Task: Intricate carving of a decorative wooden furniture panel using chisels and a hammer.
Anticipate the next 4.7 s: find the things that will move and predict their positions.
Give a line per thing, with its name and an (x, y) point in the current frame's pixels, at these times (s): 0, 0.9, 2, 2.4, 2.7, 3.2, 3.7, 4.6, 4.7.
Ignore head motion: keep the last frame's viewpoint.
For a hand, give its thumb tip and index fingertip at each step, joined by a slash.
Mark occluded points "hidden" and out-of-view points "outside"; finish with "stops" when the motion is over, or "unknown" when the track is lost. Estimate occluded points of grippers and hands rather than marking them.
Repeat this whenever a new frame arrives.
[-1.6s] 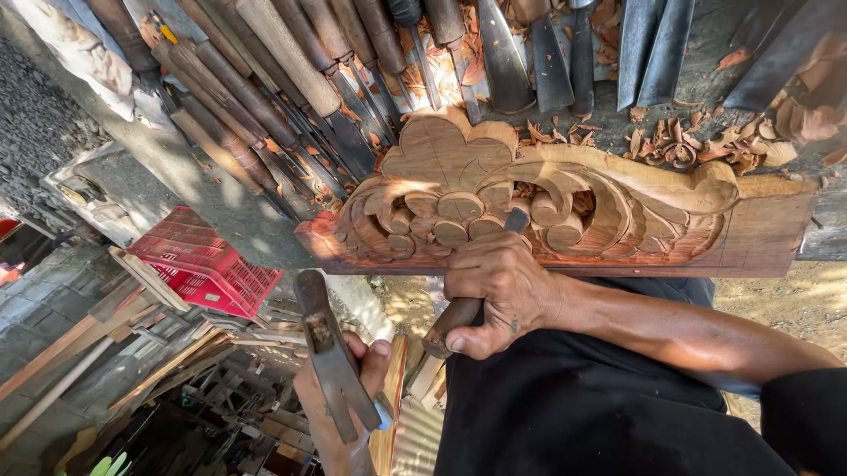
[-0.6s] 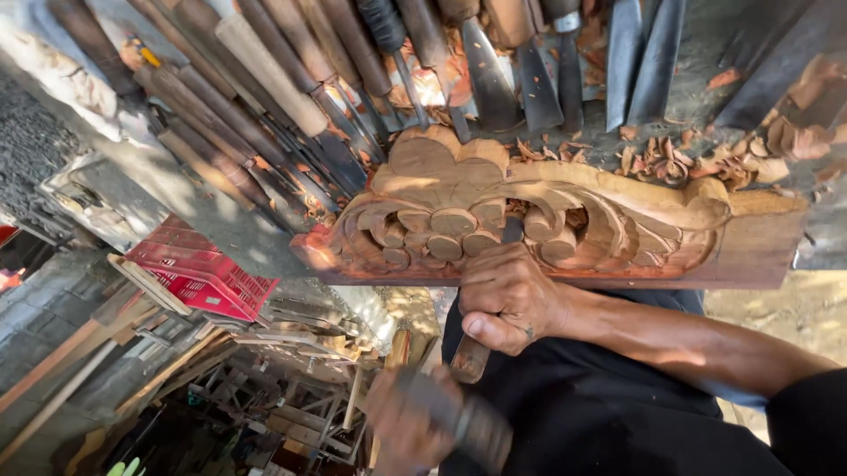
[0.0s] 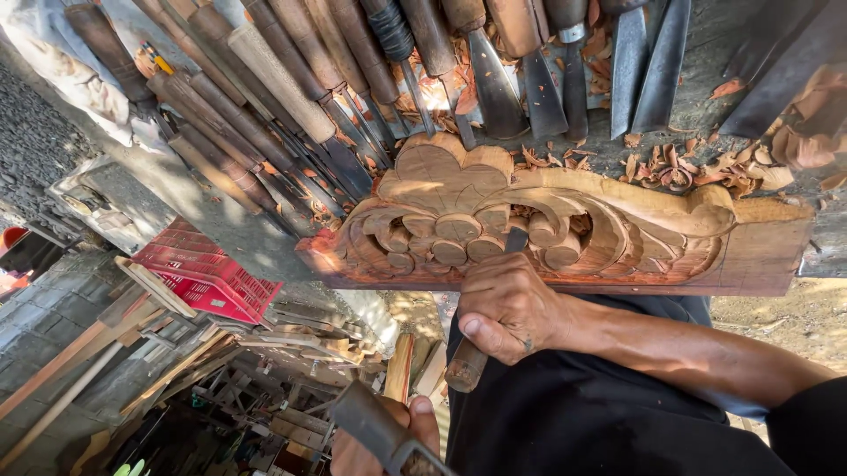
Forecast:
claw hammer: (386, 439) (395, 449) (459, 397) (425, 395) (345, 358) (279, 297) (282, 318) stops
narrow chisel with dark wooden handle: (487, 313) (488, 315) (486, 310) (519, 305) outside outside outside outside outside
left hand: (417, 398)/(411, 429) (422, 400)/(418, 425) (465, 386)/(434, 392) (439, 409)/(419, 388) (363, 368)/(355, 363) (301, 304)/(282, 301) (291, 349)/(284, 341) (534, 453)/(535, 438) (536, 444)/(535, 430)
right hand: (461, 319)/(489, 321) (466, 311)/(502, 320) (469, 304)/(497, 316) (517, 251)/(516, 299) (594, 427)/(622, 333) (557, 399)/(570, 394) (680, 470)/(697, 463) outside outside

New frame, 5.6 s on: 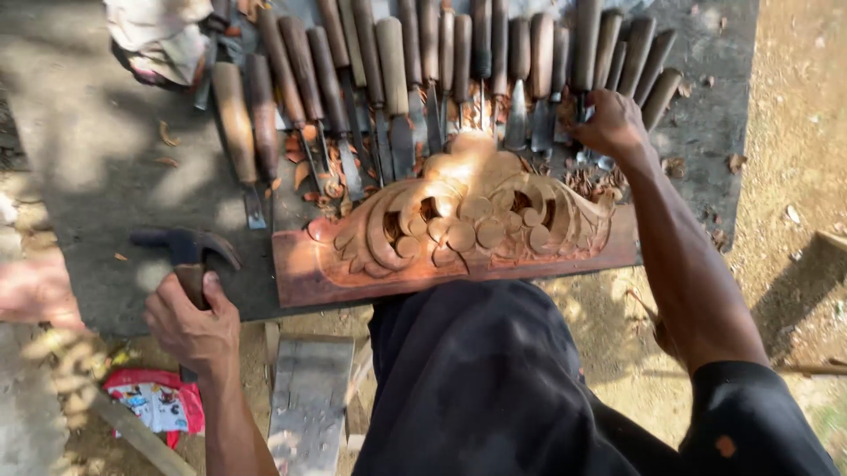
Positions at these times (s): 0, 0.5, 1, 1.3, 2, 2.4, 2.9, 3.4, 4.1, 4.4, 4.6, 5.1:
claw hammer: (188, 271) (210, 362) (446, 396) outside (206, 380) (429, 391) (530, 361) (643, 338) (651, 337) (673, 346) (686, 351) (535, 359)
wide chisel with long light wooden handle: (584, 66) (655, 193) (607, 190) (598, 199) (552, 210) (613, 209) (506, 204) (507, 189) hidden hidden hidden (512, 206)
left hand: (210, 287)/(179, 289) (239, 346)/(215, 331) (446, 387)/(410, 366) (386, 440)/(340, 426) (243, 340)/(231, 339) (452, 384)/(448, 381) (506, 358)/(454, 327) (575, 329)/(555, 296) (549, 317)/(557, 279) (562, 314)/(594, 296) (566, 330)/(582, 304) (574, 288)/(610, 232)
right hand: (562, 122)/(583, 115) (583, 222)/(594, 213) (562, 248)/(549, 234) (566, 236)/(557, 222) (551, 212)/(552, 206) (559, 240)/(563, 231) (498, 239)/(501, 223) (502, 231)/(501, 213) (495, 241)/(479, 217) (502, 245)/(485, 219) (510, 249)/(494, 228) (503, 256)/(493, 241)

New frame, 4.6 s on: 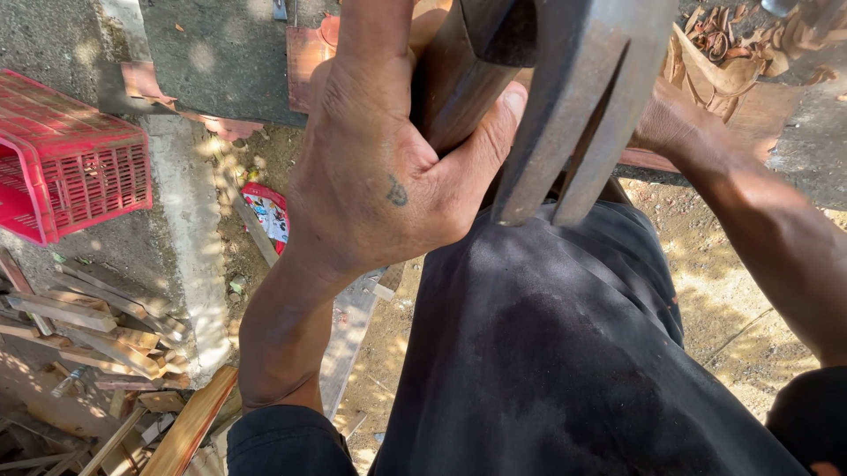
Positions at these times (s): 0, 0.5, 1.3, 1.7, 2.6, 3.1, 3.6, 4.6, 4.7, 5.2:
claw hammer: (529, 79) (332, 47) (689, 31) (581, 80) (654, 47) (682, 19) outside outside outside outside
wide chisel with long light wooden handle: hidden (591, 63) (591, 69) (683, 89) (618, 99) (592, 102) (593, 107) (596, 115) (635, 45) (626, 28)
left hand: (472, 115)/(438, 9) (526, 81)/outside (587, 54)/outside (519, 103)/(614, 6) (575, 66)/outside outside outside outside outside (605, 30)/outside
right hand: (574, 130)/(564, 97) (555, 129)/(553, 110) (563, 122)/(566, 110) (562, 120)/(548, 105) (581, 109)/(580, 81) (568, 108)/(572, 94) (571, 106)/(572, 98) (574, 107)/(574, 99) (565, 105)/(568, 95) (565, 101)/(571, 93)

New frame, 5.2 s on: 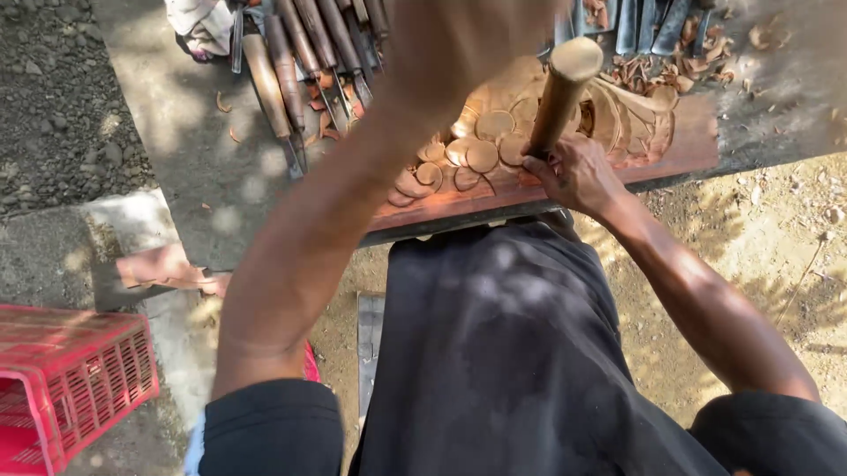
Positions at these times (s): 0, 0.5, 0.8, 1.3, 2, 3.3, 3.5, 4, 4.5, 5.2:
claw hammer: (542, 90) (517, 115) (386, 301) (385, 435) (407, 404) (398, 407) (405, 401) (433, 406) (442, 385) outside
wide chisel with long light wooden handle: (556, 103) (570, 93) (486, 73) (451, 285) (446, 280) (488, 307) (460, 300) (454, 298) (453, 294) (488, 308)
left hand: (555, 121)/(605, 22) (496, 155)/(508, 61) (408, 293)/(343, 251) (421, 402)/(323, 424) (420, 387)/(349, 406) (427, 387)/(346, 390) (435, 393)/(357, 393) (442, 400)/(389, 405) (459, 393)/(422, 396) (469, 438)/(444, 449)
right hand: (530, 166)/(532, 158) (521, 153)/(524, 126) (458, 105)/(452, 107) (449, 320)/(436, 289) (448, 307)/(443, 281) (499, 346)/(483, 308) (476, 340)/(464, 307) (459, 330)/(451, 301) (459, 328)/(450, 296) (504, 349)/(496, 303)

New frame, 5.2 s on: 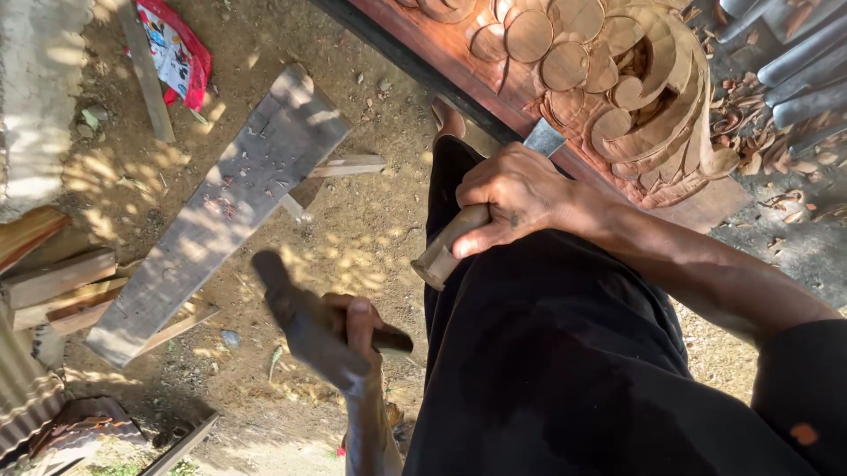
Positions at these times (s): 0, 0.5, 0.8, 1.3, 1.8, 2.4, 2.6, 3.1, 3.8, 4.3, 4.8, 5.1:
claw hammer: (324, 331) (424, 286) (426, 295) (370, 296) (340, 305) (375, 249) (396, 239) (306, 119) outside outside outside (725, 71)
wide chisel with long light wooden handle: (483, 212) (488, 207) (503, 227) (469, 202) (464, 187) (579, 249) (606, 182) (703, 108) (687, 101) (704, 80) (710, 106) (602, 118)
left hand: (359, 294)/(329, 283) (434, 289)/(423, 288) (446, 292)/(430, 288) (399, 279)/(387, 284) (398, 268)/(385, 276) (403, 256)/(400, 265) (414, 252)/(410, 246) (350, 140)/(331, 136) (389, 10)/outside outside outside (692, 68)/outside
right hand: (462, 256)/(491, 214) (459, 238)/(496, 211) (477, 237)/(508, 208) (438, 225)/(464, 205) (438, 185)/(466, 180) (553, 251)/(567, 220) (551, 198)/(606, 117) (623, 135)/(632, 114) (625, 109)/(631, 96) (596, 120)/(613, 105) (598, 120)/(602, 109) (575, 127)/(581, 104)

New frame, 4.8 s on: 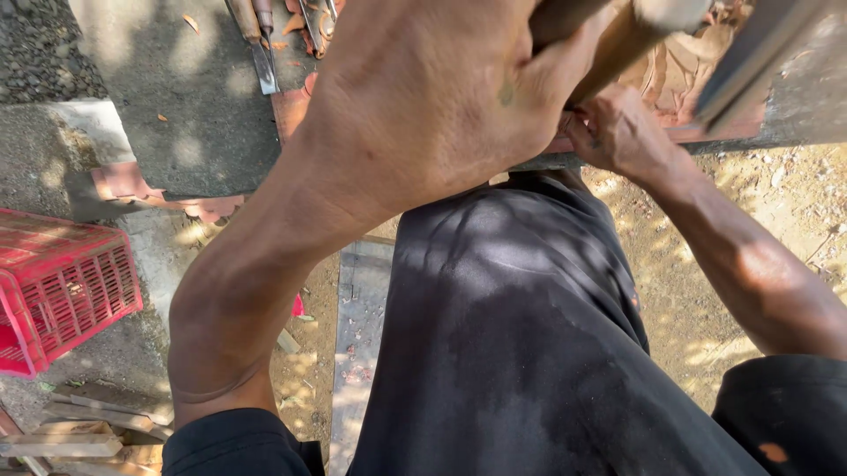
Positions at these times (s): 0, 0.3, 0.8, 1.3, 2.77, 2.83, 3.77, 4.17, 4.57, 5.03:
claw hammer: (635, 26) (610, 77) (513, 66) (496, 68) (625, 47) (622, 50) (575, 85) (556, 99) (530, 125) (402, 126)
wide chisel with long light wooden handle: (629, 46) (562, 111) (560, 182) (607, 25) (618, 52) (620, 37) (587, 48) (565, 106) (585, 80) (619, 36)
left hand: (589, 50)/outside (590, 87)/outside (475, 96)/outside (445, 95)/(468, 26) (546, 71)/(582, 11) unknown
right hand: (561, 116)/(557, 107) (549, 131)/(540, 115) (526, 194)/(521, 182) (565, 99)/(567, 99) (563, 117)/(552, 109) (571, 116)/(563, 114) (543, 115)/(540, 113) (557, 123)/(558, 127) (553, 174)/(545, 162) (540, 106)/(537, 99)

